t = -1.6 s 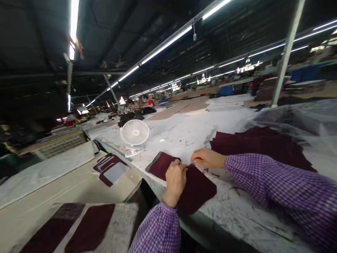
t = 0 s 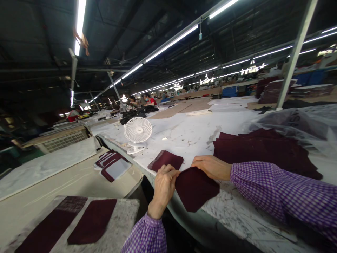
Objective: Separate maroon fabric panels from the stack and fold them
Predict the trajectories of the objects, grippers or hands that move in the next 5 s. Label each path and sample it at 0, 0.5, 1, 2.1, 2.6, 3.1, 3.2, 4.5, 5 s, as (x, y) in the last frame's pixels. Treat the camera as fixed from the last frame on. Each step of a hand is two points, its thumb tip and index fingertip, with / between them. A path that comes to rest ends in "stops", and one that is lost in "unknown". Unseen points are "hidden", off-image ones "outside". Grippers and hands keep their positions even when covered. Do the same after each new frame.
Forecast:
maroon fabric panel: (196, 188) (195, 191) (194, 191) (196, 188) (204, 178) (234, 152) hidden hidden hidden
left hand: (177, 172)/(181, 174) (177, 174)/(181, 175) (170, 175)/(173, 173) (172, 182)/(176, 178) (179, 168)/(174, 163) (170, 163)/(173, 164) (168, 163)/(172, 166) (167, 164)/(170, 168) (167, 163)/(168, 166)
right hand: (199, 167)/(192, 170) (195, 174)/(181, 174) (193, 174)/(179, 175) (206, 164)/(202, 168) (203, 158)/(201, 159) (229, 131)/(227, 132) (212, 134)/(208, 135) (171, 165)/(170, 166) (171, 167)/(171, 167)

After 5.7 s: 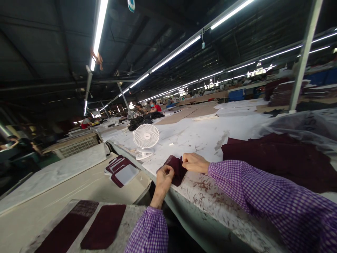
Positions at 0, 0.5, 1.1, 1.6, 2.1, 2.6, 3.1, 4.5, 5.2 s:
small stack of maroon fabric panels: (173, 169) (173, 169) (163, 174) (161, 178) (162, 194) (147, 201) (137, 239) hidden outside
left hand: (173, 170)/(173, 172) (175, 166)/(171, 167) (148, 166)/(148, 168) (145, 180)/(147, 177) (163, 200)/(156, 181) (137, 202)/(141, 190) unknown
right hand: (185, 165)/(185, 166) (179, 175)/(175, 175) (176, 172)/(172, 168) (176, 165)/(177, 166) (166, 186)/(154, 176) (165, 207)/(147, 196) (154, 215)/(143, 195) (151, 234)/(143, 238) outside/(149, 236)

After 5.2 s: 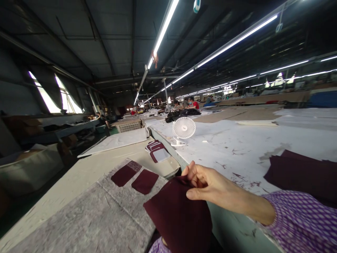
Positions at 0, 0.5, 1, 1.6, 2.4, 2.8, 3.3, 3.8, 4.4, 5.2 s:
small stack of maroon fabric panels: (179, 214) (185, 207) (215, 215) (196, 228) (176, 230) (194, 191) (220, 159) (218, 166) stops
maroon fabric panel: hidden (202, 196) (219, 172) (222, 230) (215, 227) (311, 152) (259, 145) (245, 151) (234, 156) (242, 204)
right hand: (187, 196)/(190, 183) (202, 174)/(210, 180) (212, 144)/(212, 147) (201, 178)/(187, 175) (192, 193)/(208, 199) (257, 110)/(257, 124) (240, 128)/(240, 136) unknown

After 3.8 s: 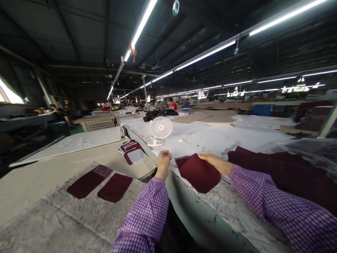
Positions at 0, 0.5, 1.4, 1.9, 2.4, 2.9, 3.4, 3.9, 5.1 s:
maroon fabric panel: (211, 149) (203, 154) (207, 196) (212, 195) stops
left hand: (173, 154)/(171, 152) (179, 158)/(181, 157) (184, 179)/(185, 172) (205, 175)/(208, 172) (206, 173)/(210, 175) (205, 174)/(210, 175) (204, 174)/(210, 177) (194, 177)/(198, 179) (186, 178)/(190, 180)

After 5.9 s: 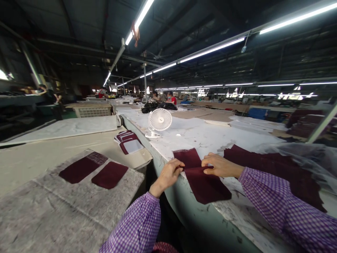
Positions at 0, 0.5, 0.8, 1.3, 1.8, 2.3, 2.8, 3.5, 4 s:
small stack of maroon fabric panels: (187, 158) (193, 158) (194, 160) (194, 174) (189, 176) (191, 177) (206, 159) (206, 173) (209, 172)
maroon fabric panel: (207, 186) (252, 164) hidden hidden hidden hidden hidden hidden hidden
maroon fabric panel: hidden hidden hidden hidden hidden hidden (170, 174) (156, 178) (178, 182)
left hand: (181, 169)/(185, 167) (192, 167)/(194, 169) (185, 166)/(188, 168) (190, 174)/(185, 176) (182, 173)/(183, 167) (182, 173)/(182, 171) (158, 166)/(159, 168) (147, 165)/(143, 166) (179, 171)/(179, 173)
right hand: (205, 170)/(205, 170) (259, 151)/(253, 147) (216, 156)/(209, 147) (203, 164)/(196, 159) (196, 165)/(189, 164) (195, 162)/(192, 167) (214, 144)/(214, 148) (210, 159)/(205, 154) (184, 194)/(175, 166)

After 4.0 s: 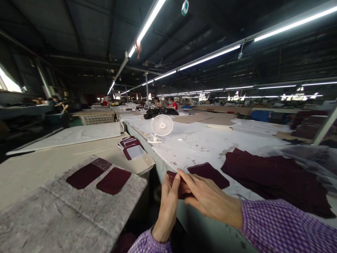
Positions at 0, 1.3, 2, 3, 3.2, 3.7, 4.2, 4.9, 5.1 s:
maroon fabric panel: (180, 186) (211, 188) (208, 188) stops
left hand: (180, 174)/(181, 176) (205, 171)/(210, 172) (204, 170)/(207, 168) (201, 169)/(205, 172) (200, 170)/(205, 173) (201, 170)/(206, 174) (195, 171)/(199, 173) (191, 172)/(194, 177) (185, 169)/(188, 171)
right hand: (186, 197)/(176, 170) (218, 166)/(215, 168) (212, 167)/(208, 170) (211, 167)/(210, 170) (210, 168)/(209, 170) (216, 170)/(210, 171) (215, 173)/(204, 171) (208, 175)/(193, 172) (207, 175)/(193, 171)

